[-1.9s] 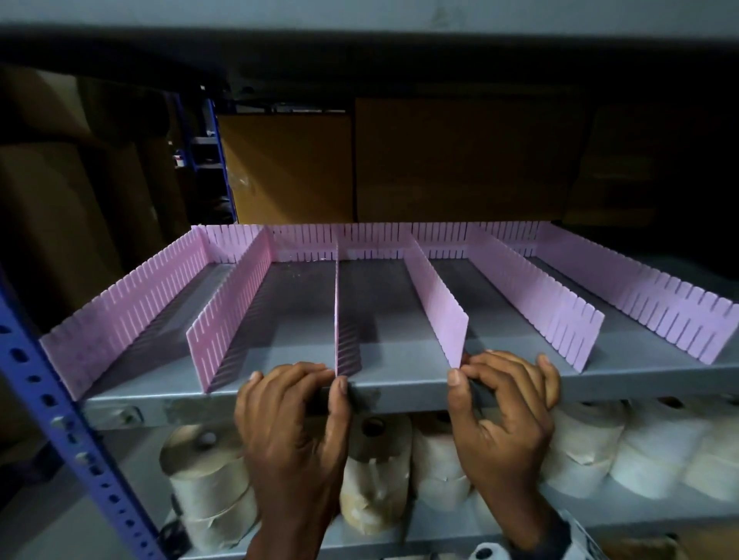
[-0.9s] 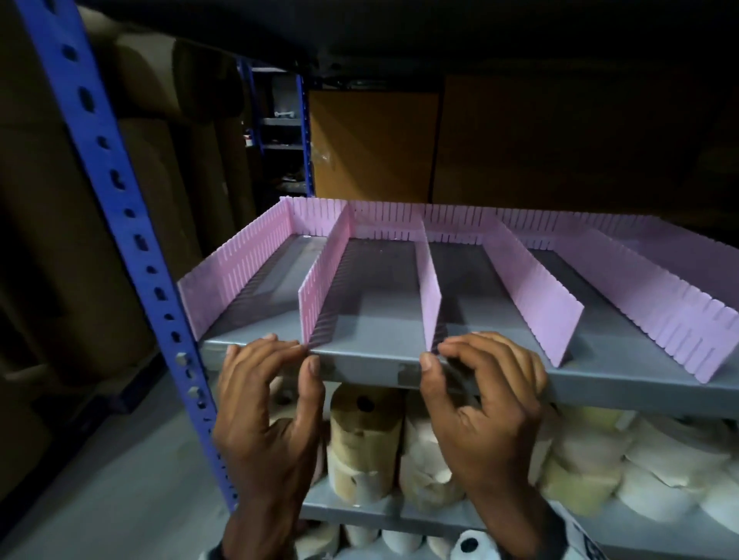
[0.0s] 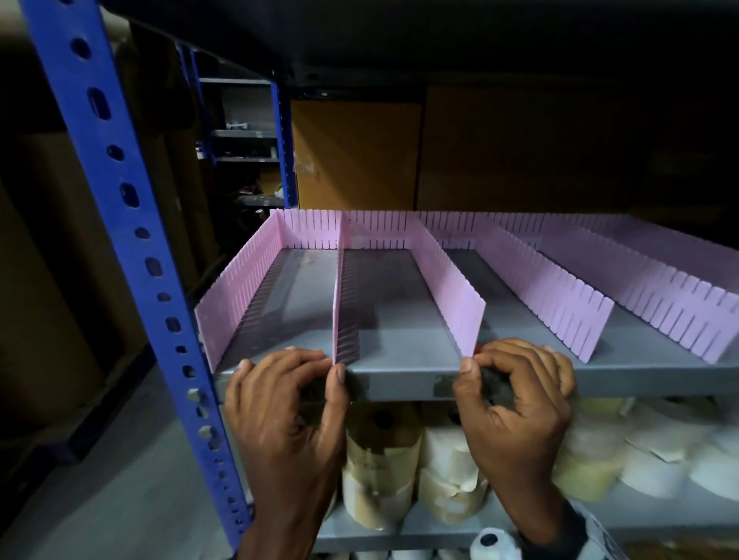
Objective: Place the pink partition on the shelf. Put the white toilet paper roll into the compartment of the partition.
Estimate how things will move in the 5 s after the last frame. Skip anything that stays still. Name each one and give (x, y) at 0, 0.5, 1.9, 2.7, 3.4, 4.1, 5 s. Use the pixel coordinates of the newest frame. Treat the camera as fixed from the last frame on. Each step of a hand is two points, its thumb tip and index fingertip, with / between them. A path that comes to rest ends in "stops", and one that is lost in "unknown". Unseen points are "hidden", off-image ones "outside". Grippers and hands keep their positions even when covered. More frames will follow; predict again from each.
pink slotted partition: (479, 277) (476, 276) (457, 278) (553, 285) stops
left hand: (336, 375)/(332, 375) (339, 374)/(332, 373) (210, 374)/(199, 385) (313, 474)/(312, 482) outside outside outside
right hand: (477, 357)/(476, 369) (471, 358)/(472, 365) (337, 365)/(345, 369) (405, 459)/(408, 443) outside outside outside

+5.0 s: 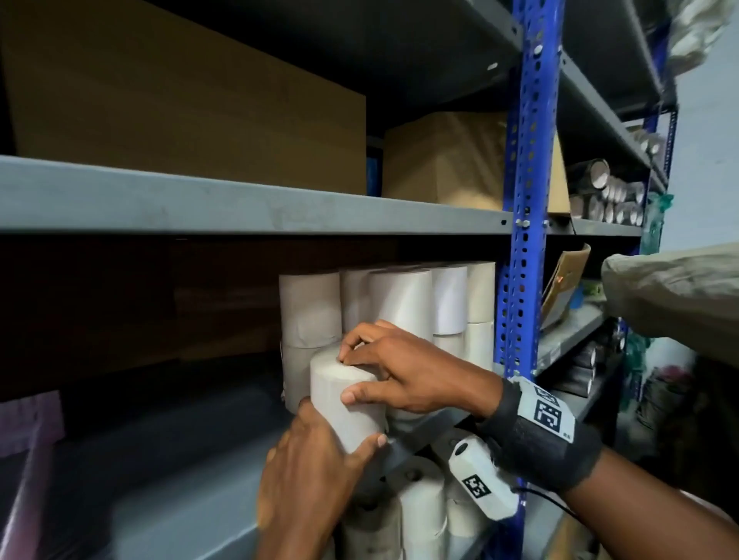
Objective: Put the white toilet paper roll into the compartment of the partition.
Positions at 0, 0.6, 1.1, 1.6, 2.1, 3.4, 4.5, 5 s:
white paper roll: (346, 398) outside hidden hidden hidden hidden hidden hidden
left hand: (390, 434)/(329, 404) outside/(280, 552) unknown
right hand: (342, 398)/(351, 377) outside/(326, 500) unknown

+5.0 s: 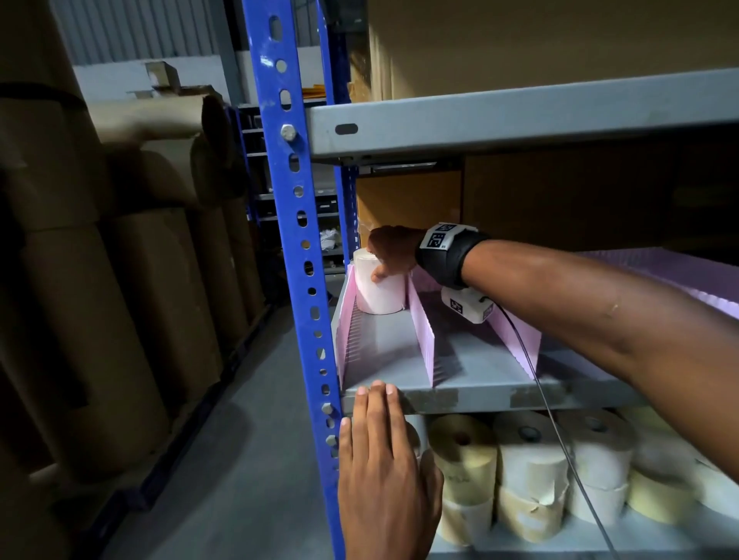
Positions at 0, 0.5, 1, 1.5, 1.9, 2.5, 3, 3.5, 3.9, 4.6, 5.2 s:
left hand: (428, 466)/(389, 405) (442, 508)/(393, 414) (468, 554)/(407, 449) outside outside outside outside outside outside outside outside
right hand: (373, 277)/(380, 258) (374, 276)/(385, 259) (448, 351)/(429, 293) outside outside outside outside outside outside unknown

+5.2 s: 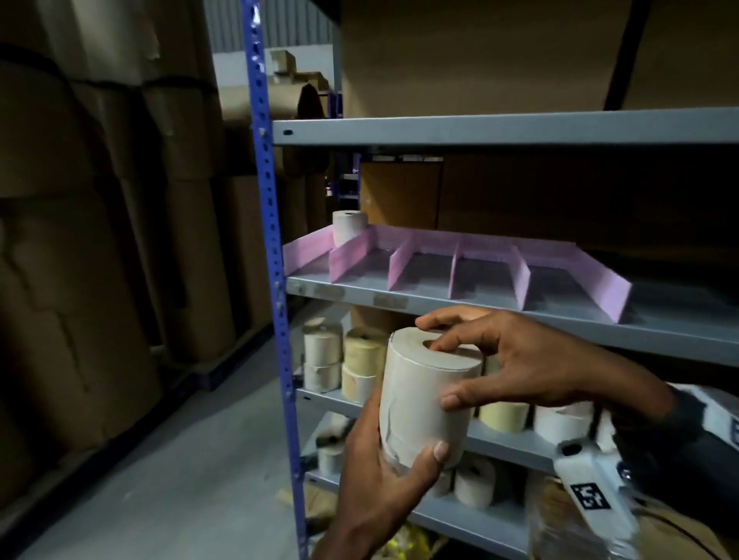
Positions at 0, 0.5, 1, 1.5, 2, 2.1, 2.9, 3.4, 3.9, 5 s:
off-white paper roll: (427, 400) (291, 348) (334, 267) (359, 262) (379, 245) (381, 243) (385, 238) stops
left hand: (442, 438)/(400, 368) (292, 385)/(273, 330) (351, 368)/(342, 315) (372, 339)/(363, 299) (376, 328)/(372, 296) (376, 327)/(372, 294) (373, 322)/(369, 292) (374, 321)/(370, 297) (372, 339)/(371, 298) (579, 482)/(585, 464)
right hand: (441, 402)/(417, 355) (274, 346)/(280, 319) (319, 263)/(332, 245) (346, 251)/(359, 245) (375, 241)/(384, 231) (376, 239)/(388, 230) (380, 233)/(391, 222) (382, 233)/(392, 222) (371, 218)/(382, 212) (672, 488)/(689, 476)

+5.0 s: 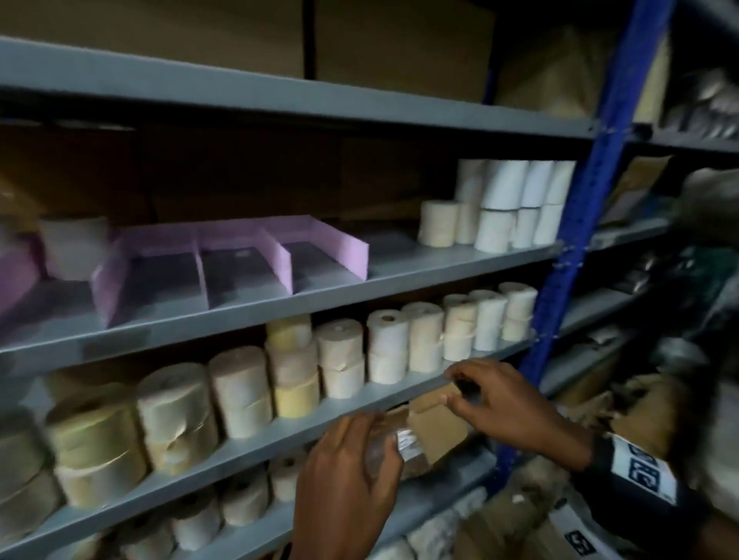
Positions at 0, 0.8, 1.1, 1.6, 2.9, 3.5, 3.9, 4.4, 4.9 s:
cream paper roll: (438, 223) (438, 223) (440, 222) (433, 228) (472, 346) (243, 438) (147, 365) (146, 290) (149, 278)
left hand: (398, 440)/(393, 418) (455, 246)/(437, 239) (440, 240)/(428, 240) (441, 238)/(432, 232) (524, 375)/(460, 327) (288, 479)/(194, 411) (176, 444)/(87, 413) (220, 397)/(162, 345) (202, 358)/(144, 323)
right hand: (443, 398)/(443, 379) (477, 236)/(476, 228) (448, 213)/(449, 206) (433, 215)/(434, 206) (521, 340)/(467, 298) (252, 447)/(211, 401) (122, 372)/(113, 329) (131, 285)/(133, 264) (159, 268)/(137, 249)

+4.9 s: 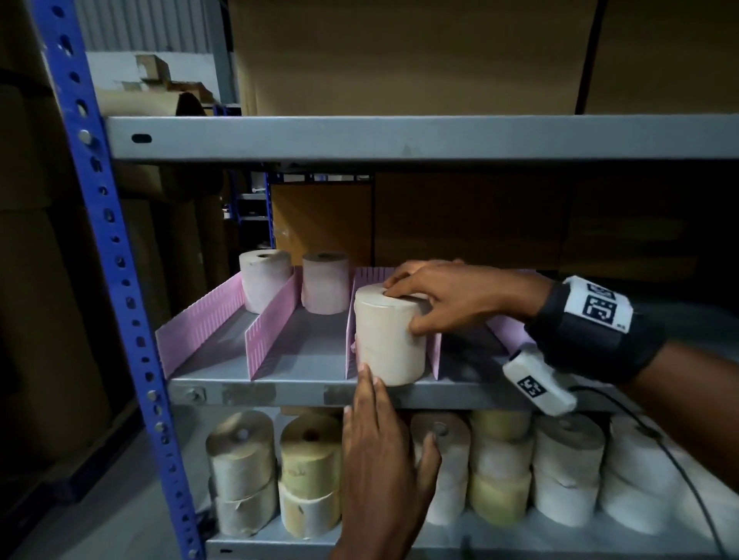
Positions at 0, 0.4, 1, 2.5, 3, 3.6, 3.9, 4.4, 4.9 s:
cream paper roll: (390, 335) (383, 306) (382, 285) (387, 285) (387, 285) hidden hidden hidden hidden
left hand: (431, 441)/(379, 381) (421, 441)/(397, 390) (400, 435)/(396, 390) (452, 488)/(426, 413) outside/(679, 543) outside outside outside outside
right hand: (407, 330)/(384, 302) (392, 300)/(391, 287) (385, 279)/(382, 257) (481, 387)/(466, 331) outside outside outside outside outside

